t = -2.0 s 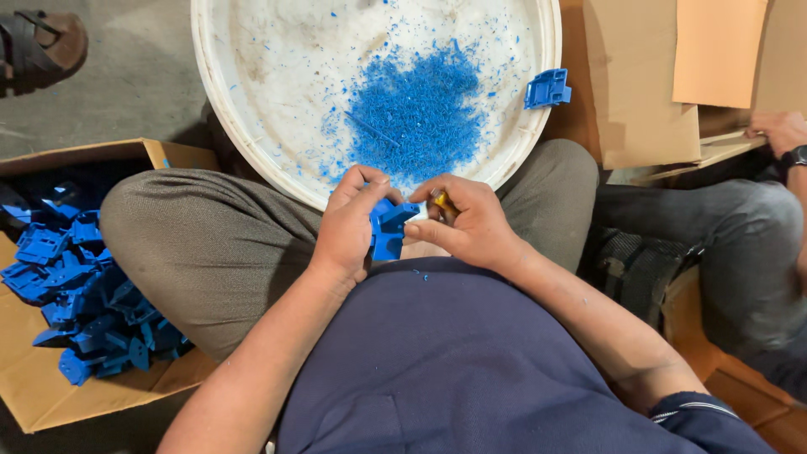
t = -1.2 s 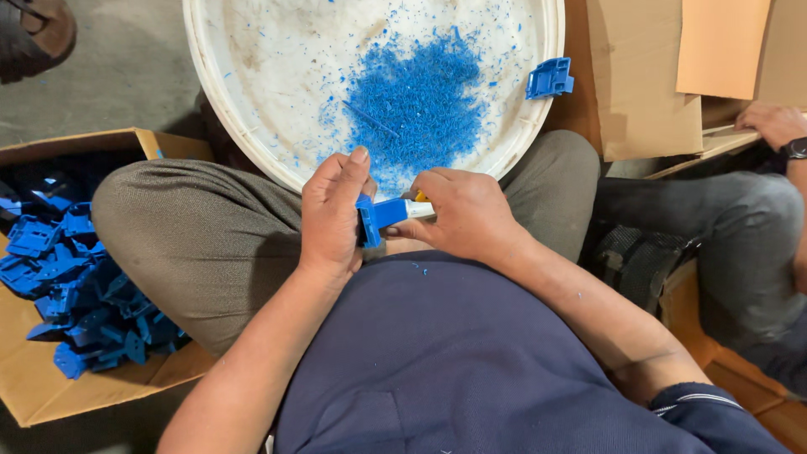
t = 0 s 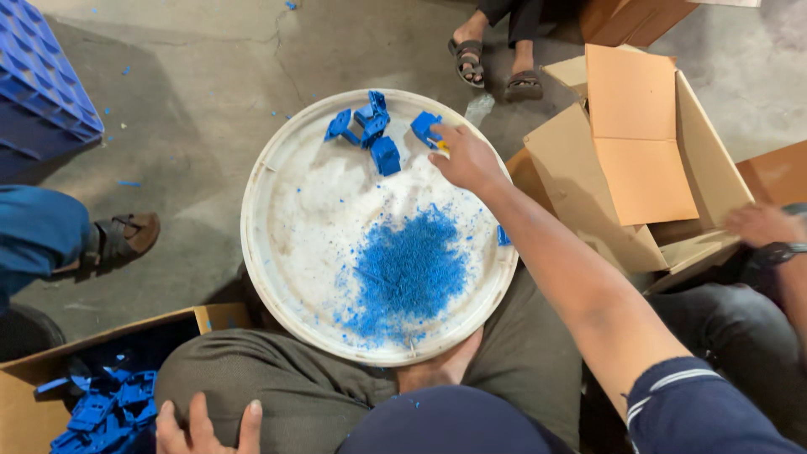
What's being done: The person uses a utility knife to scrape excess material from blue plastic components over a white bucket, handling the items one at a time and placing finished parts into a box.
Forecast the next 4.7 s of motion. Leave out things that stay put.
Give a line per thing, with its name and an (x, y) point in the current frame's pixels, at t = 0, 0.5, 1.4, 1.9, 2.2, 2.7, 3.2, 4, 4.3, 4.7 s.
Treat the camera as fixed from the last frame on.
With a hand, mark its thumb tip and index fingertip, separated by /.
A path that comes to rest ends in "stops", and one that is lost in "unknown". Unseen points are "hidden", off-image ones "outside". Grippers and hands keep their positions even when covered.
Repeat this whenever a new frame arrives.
blue plastic component: (426, 129) (438, 180) (457, 329) (480, 294) (415, 302) (407, 294) (396, 297) (396, 311) stops
yellow utility knife: (443, 145) (449, 183) (488, 336) (492, 305) (445, 304) (441, 306) (437, 308) (430, 319) (430, 327) (428, 335)
left hand: (243, 409)/(189, 401) (234, 364)/(208, 355) (429, 387)/(428, 358) (415, 299)/(417, 295) (377, 281)/(384, 268) (377, 273)/(385, 280) (394, 285)/(396, 287) (407, 296)/(405, 300) stops
right hand: (433, 161)/(436, 132) (439, 182)/(451, 188) (472, 319)/(471, 313) (480, 287)/(479, 279) (428, 297)/(424, 288) (441, 298)/(434, 288) (429, 323)/(428, 307) (409, 362)/(428, 324) (407, 360)/(431, 329) (404, 354)/(433, 340)

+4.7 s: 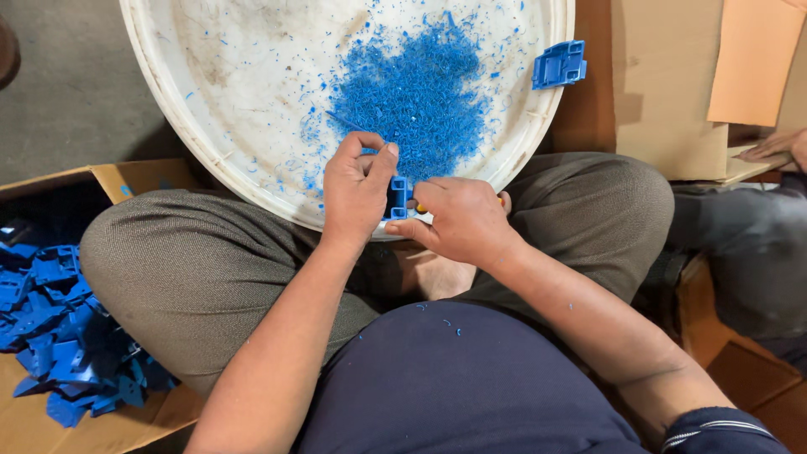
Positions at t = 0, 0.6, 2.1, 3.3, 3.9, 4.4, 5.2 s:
blue plastic component: (396, 198) (405, 180) (403, 182) (390, 166) (385, 154) (414, 147) (410, 153)
yellow utility knife: (421, 207) (451, 166) (445, 185) (444, 157) (468, 142) (449, 161) (441, 179)
left hand: (393, 148)/(386, 154) (379, 138)/(399, 159) (382, 139)/(389, 172) (380, 123)/(375, 153) (379, 125)/(382, 130) (410, 160)/(404, 154) (410, 157)/(405, 150)
right hand: (390, 230)/(427, 212) (419, 195)/(432, 168) (416, 207)/(444, 195) (418, 164)/(431, 142) (437, 152)/(448, 129) (414, 188)/(447, 170) (412, 187)/(448, 185)

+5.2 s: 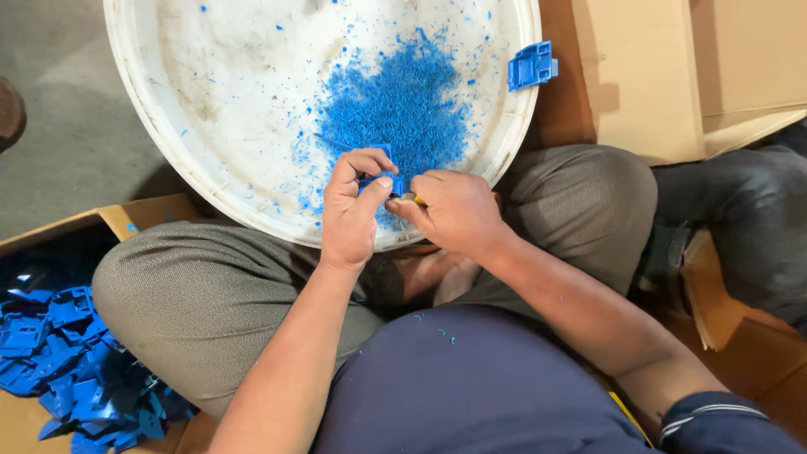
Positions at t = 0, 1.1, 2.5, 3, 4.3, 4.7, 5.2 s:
blue plastic component: (385, 178) (388, 207) (386, 200) (385, 198) (379, 182) (373, 184) (380, 190)
left hand: (385, 182)/(379, 176) (386, 166)/(386, 187) (387, 163)/(385, 185) (383, 161)/(384, 184) (345, 161)/(356, 171) (366, 167)/(356, 168) (371, 160)/(369, 177)
right hand: (390, 210)/(426, 205) (384, 254)/(415, 199) (379, 242)/(415, 210) (379, 240)/(416, 210) (389, 214)/(418, 210) (391, 219)/(415, 197) (386, 230)/(420, 202)

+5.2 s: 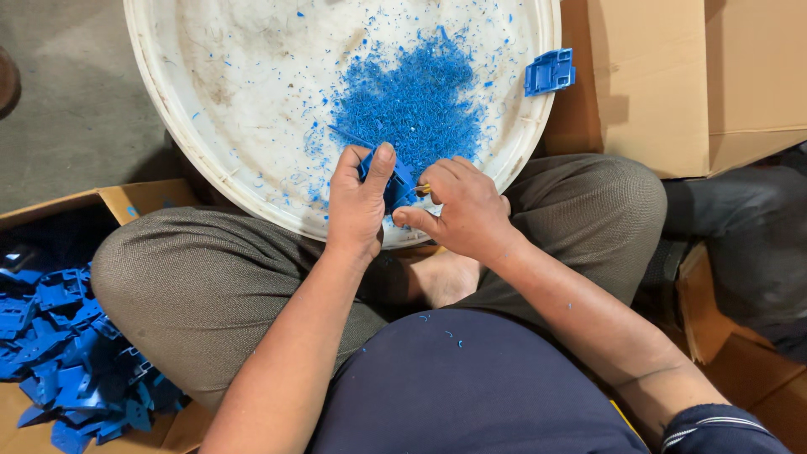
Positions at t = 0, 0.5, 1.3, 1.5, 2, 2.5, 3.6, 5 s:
blue plastic component: (391, 182) (394, 182) (395, 191) (396, 192) (386, 182) (370, 171) (392, 166) (398, 199)
yellow utility knife: (426, 189) (428, 189) (432, 194) (431, 201) (441, 202) (571, 108) (441, 172) (428, 189)
left hand: (385, 150)/(380, 168) (394, 150)/(379, 171) (404, 156)/(388, 175) (406, 156)/(388, 175) (387, 147)/(372, 169) (366, 136)/(356, 155) (379, 142)/(378, 152) (399, 155)/(388, 149)
right hand: (395, 222)/(431, 195) (400, 216)/(427, 191) (394, 230)/(429, 200) (397, 231)/(436, 209) (405, 214)/(423, 194) (536, 104)/(544, 105) (414, 184)/(429, 171) (393, 237)/(424, 190)

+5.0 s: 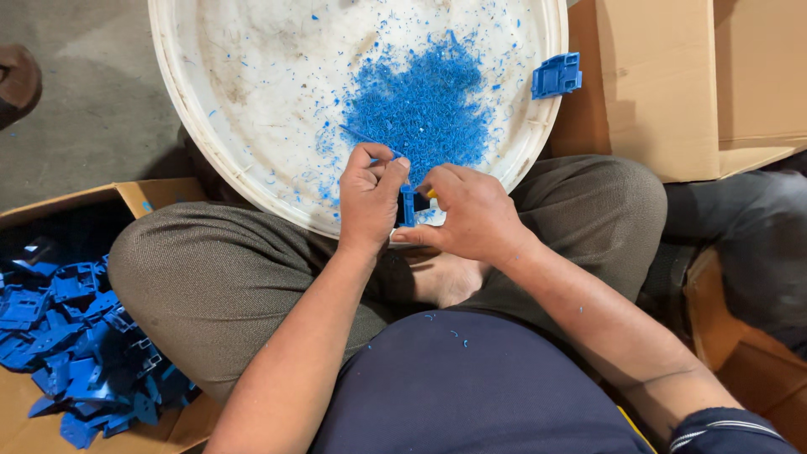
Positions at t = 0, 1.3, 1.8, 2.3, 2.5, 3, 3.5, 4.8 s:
blue plastic component: (402, 204) (409, 202) (410, 201) (411, 195) (413, 194) (414, 195) (416, 195) (412, 177)
yellow utility knife: (431, 194) (431, 216) (431, 214) (447, 197) (454, 180) (451, 179) (442, 182) (443, 184)
left hand: (405, 161)/(393, 156) (407, 160)/(395, 158) (405, 158)/(393, 156) (394, 159)/(400, 162) (394, 154)/(405, 175) (398, 156)/(404, 176) (398, 155)/(407, 178) (400, 172)/(401, 173)
right hand: (396, 240)/(428, 196) (398, 233)/(434, 219) (397, 231)/(434, 217) (417, 208)/(436, 199) (421, 197)/(441, 181) (412, 221)/(445, 181) (407, 234)/(443, 187) (411, 205)/(445, 196)

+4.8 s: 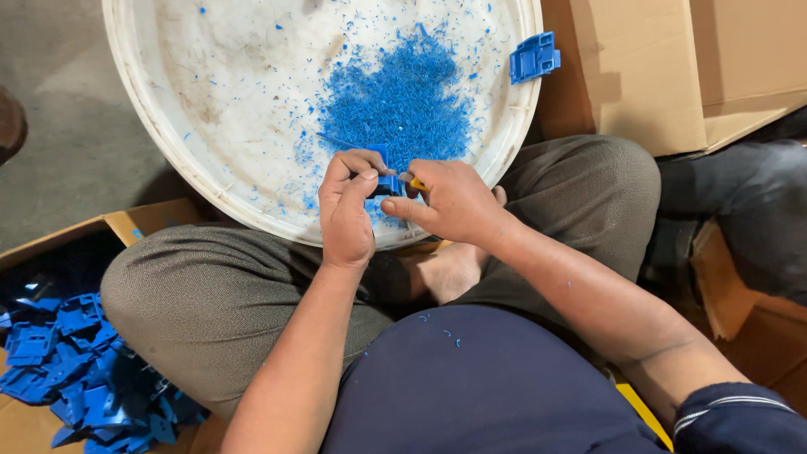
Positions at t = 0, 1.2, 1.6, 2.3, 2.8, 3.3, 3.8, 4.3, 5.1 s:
blue plastic component: (383, 179) (383, 190) (385, 190) (383, 197) (380, 190) (381, 197) (384, 196) (385, 193) (383, 201)
yellow utility knife: (416, 183) (418, 184) (414, 185) (411, 195) (408, 213) (408, 202) (409, 202) (411, 218) (428, 211)
left hand: (370, 176)/(371, 177) (369, 158)/(377, 179) (378, 160)/(383, 179) (380, 159)/(383, 179) (370, 155)/(375, 178) stops
right hand: (386, 207)/(420, 194) (386, 217)/(412, 186) (383, 227)/(414, 189) (381, 243)/(418, 196) (381, 233)/(415, 213) (381, 241)/(408, 205) (380, 237)/(411, 206) (380, 233)/(416, 216) (395, 206)/(396, 201)

